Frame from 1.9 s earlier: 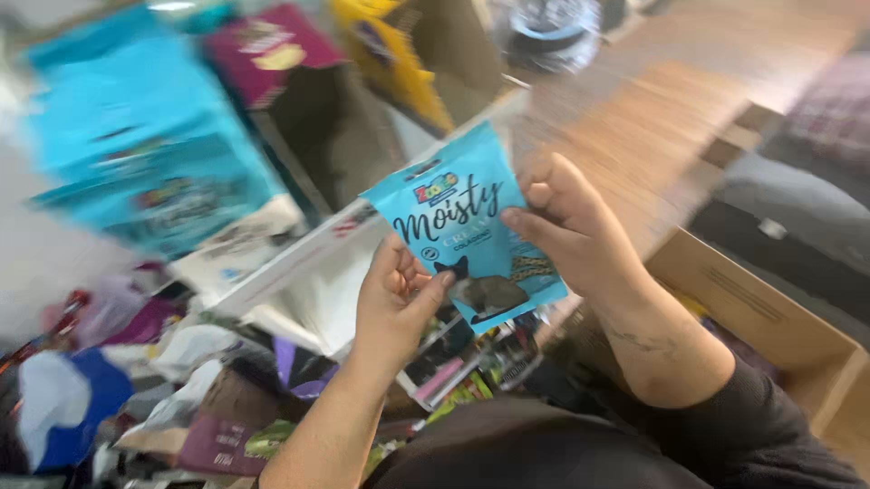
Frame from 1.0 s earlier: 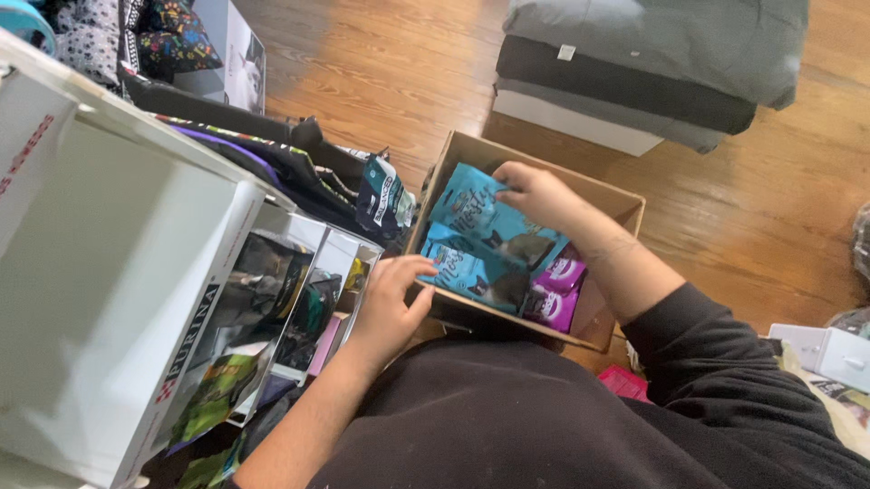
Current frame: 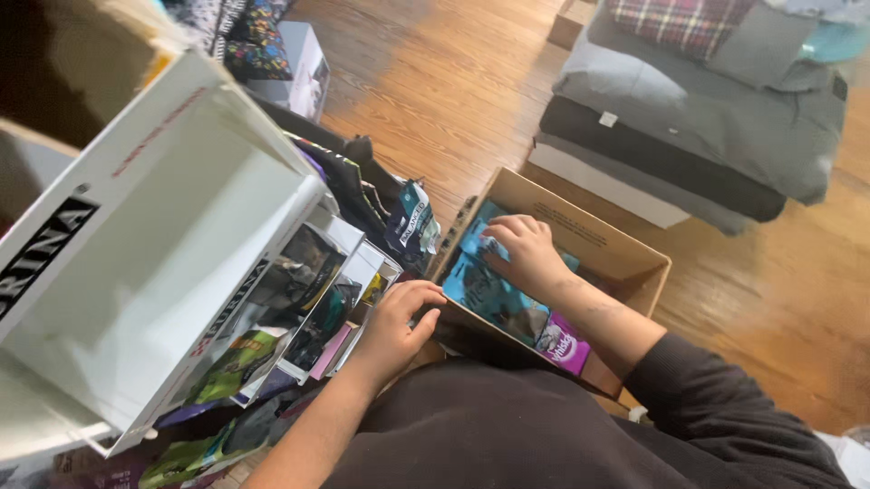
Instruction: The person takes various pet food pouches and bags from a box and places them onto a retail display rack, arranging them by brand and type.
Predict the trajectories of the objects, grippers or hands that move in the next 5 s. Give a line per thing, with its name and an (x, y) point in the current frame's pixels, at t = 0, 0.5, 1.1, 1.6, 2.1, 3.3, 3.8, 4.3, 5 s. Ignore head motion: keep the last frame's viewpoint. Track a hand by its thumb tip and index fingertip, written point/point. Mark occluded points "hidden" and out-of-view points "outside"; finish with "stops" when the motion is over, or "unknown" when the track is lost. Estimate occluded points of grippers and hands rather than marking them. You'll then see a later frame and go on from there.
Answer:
blue Moisty cat treat pouch: outside outside outside outside outside outside (446, 289) (551, 300) (537, 319)
left hand: (438, 311)/(445, 304) (253, 374)/(271, 360) outside outside outside outside (403, 314)/(394, 309) (489, 309)/(497, 302) (460, 300)/(470, 291)
right hand: (488, 259)/(484, 234) (248, 362)/(242, 357) outside outside outside (42, 336)/(47, 339) (487, 252)/(493, 241) (558, 271)/(564, 258) (520, 293)/(525, 271)

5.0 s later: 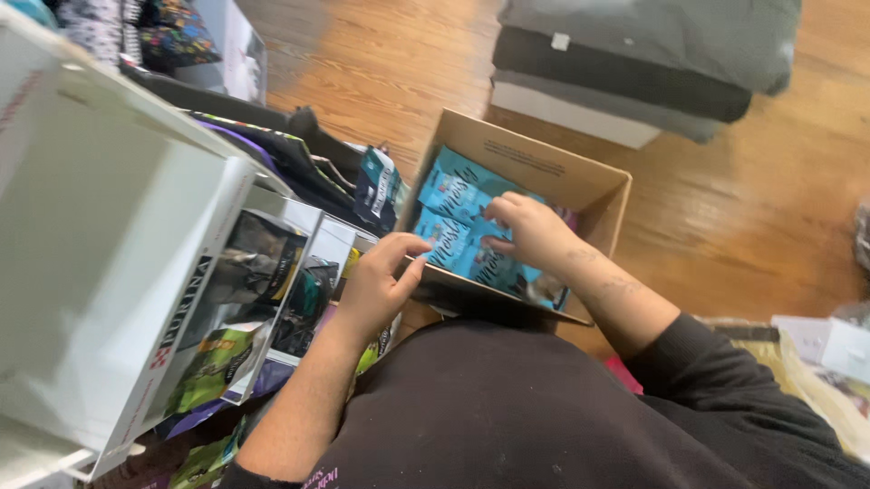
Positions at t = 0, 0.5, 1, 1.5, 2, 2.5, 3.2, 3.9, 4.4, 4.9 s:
blue Moisty cat treat pouch: outside outside outside outside hidden hidden (340, 219) (520, 218) stops
left hand: (422, 260)/(431, 249) (244, 359)/(253, 346) outside outside unknown
right hand: (488, 242)/(490, 218) (250, 333)/(252, 328) outside outside unknown

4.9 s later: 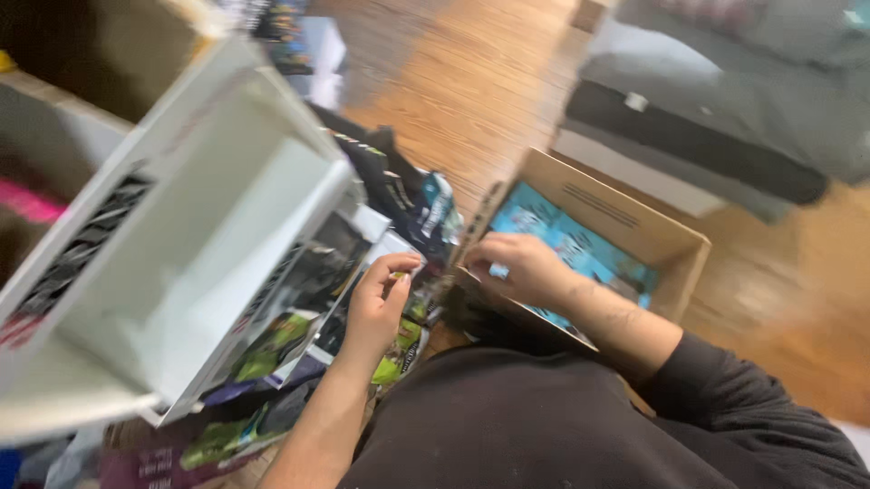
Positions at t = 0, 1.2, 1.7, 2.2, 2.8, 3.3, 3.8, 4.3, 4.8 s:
blue Moisty cat treat pouch: hidden outside outside outside (312, 296) (536, 243) (528, 265) hidden hidden
left hand: (407, 277)/(419, 265) outside outside outside (322, 285)/(314, 264) (450, 267)/(457, 257) (470, 277)/(474, 265) (305, 293)/(328, 281) outside
right hand: (471, 271)/(467, 264) outside outside outside (366, 281)/(354, 242) (548, 219)/(541, 200) (526, 264)/(521, 240) (377, 277)/(378, 261) outside

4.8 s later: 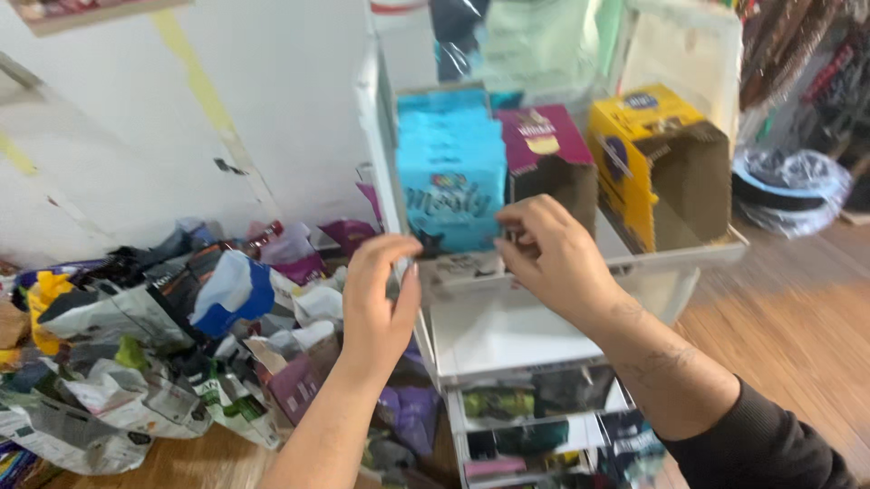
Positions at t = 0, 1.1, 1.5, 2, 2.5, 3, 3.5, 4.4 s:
blue Moisty cat treat pouch: (451, 204) (438, 160) (461, 294) (621, 420) outside outside outside outside
left hand: (414, 266)/(428, 249) (385, 164)/(379, 166) (417, 250)/(414, 253) (578, 377)/(577, 378) outside outside outside (637, 406)/(648, 417)
right hand: (498, 246)/(495, 227) (502, 152)/(516, 146) (509, 243)/(509, 242) (620, 417)/(637, 382) outside outside outside (665, 432)/(658, 393)

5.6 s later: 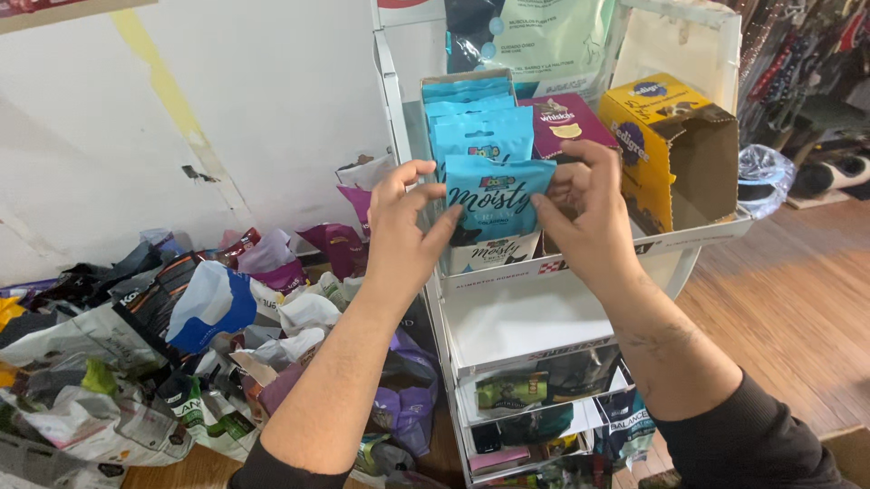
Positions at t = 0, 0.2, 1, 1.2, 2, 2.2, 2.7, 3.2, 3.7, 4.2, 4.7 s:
blue Moisty cat treat pouch: (496, 201) (494, 195) (668, 231) (749, 317) outside outside outside hidden hidden hidden hidden
blue Moisty cat treat pouch: (483, 141) (483, 141) (483, 141) (483, 141) (483, 141) (483, 141) (483, 141) (483, 141) (483, 141) (484, 189) (501, 191)
left hand: (457, 208)/(448, 198) (460, 201)/(454, 200) (601, 237)/(560, 255) (681, 311)/(654, 317) outside (800, 488)/outside (763, 482)/outside (624, 418)/(640, 423) (419, 321)/(441, 328) (416, 313)/(437, 322) (442, 314)/(462, 324)
right hand: (538, 200)/(571, 146) (527, 204)/(539, 187) (731, 219)/(747, 189) (798, 304)/(805, 271) outside outside outside (652, 444)/(645, 427) (516, 233)/(516, 216) (505, 187)/(531, 132) (517, 195)/(524, 165)

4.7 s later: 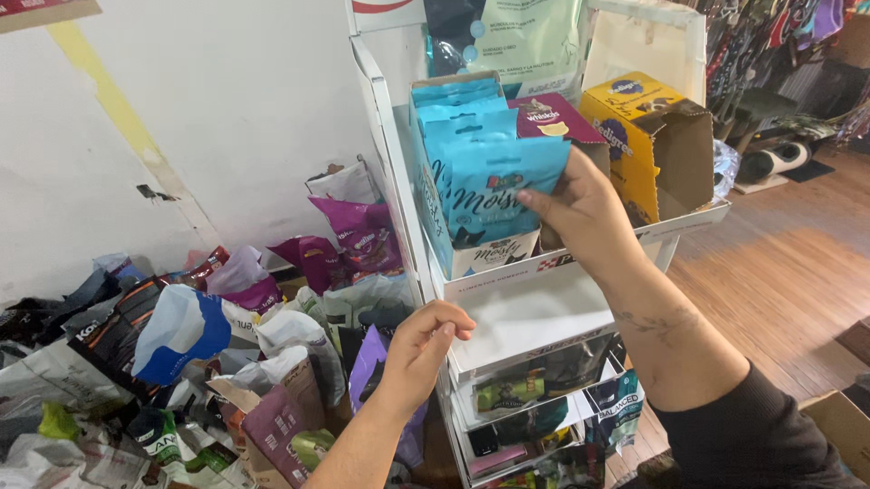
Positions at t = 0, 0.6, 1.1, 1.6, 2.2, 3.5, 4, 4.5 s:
blue Moisty cat treat pouch: (503, 190) (536, 125) (596, 272) (681, 360) outside hidden hidden hidden
blue Moisty cat treat pouch: hidden hidden hidden (620, 315) (757, 420) (857, 481) (818, 472) (823, 465)
left hand: (450, 322)/(470, 330) (462, 289)/(480, 284) (563, 323)/(535, 266) (645, 380)/(645, 357) (761, 430)/(754, 419) (770, 445)/(784, 436) (744, 438)/(762, 439) (723, 432)/(740, 436)
right hand: (519, 194)/(522, 162) (578, 80)/(601, 44) (641, 210)/(646, 185) (699, 372)/(712, 338) outside outside outside/(817, 461) (840, 488)/(816, 453)

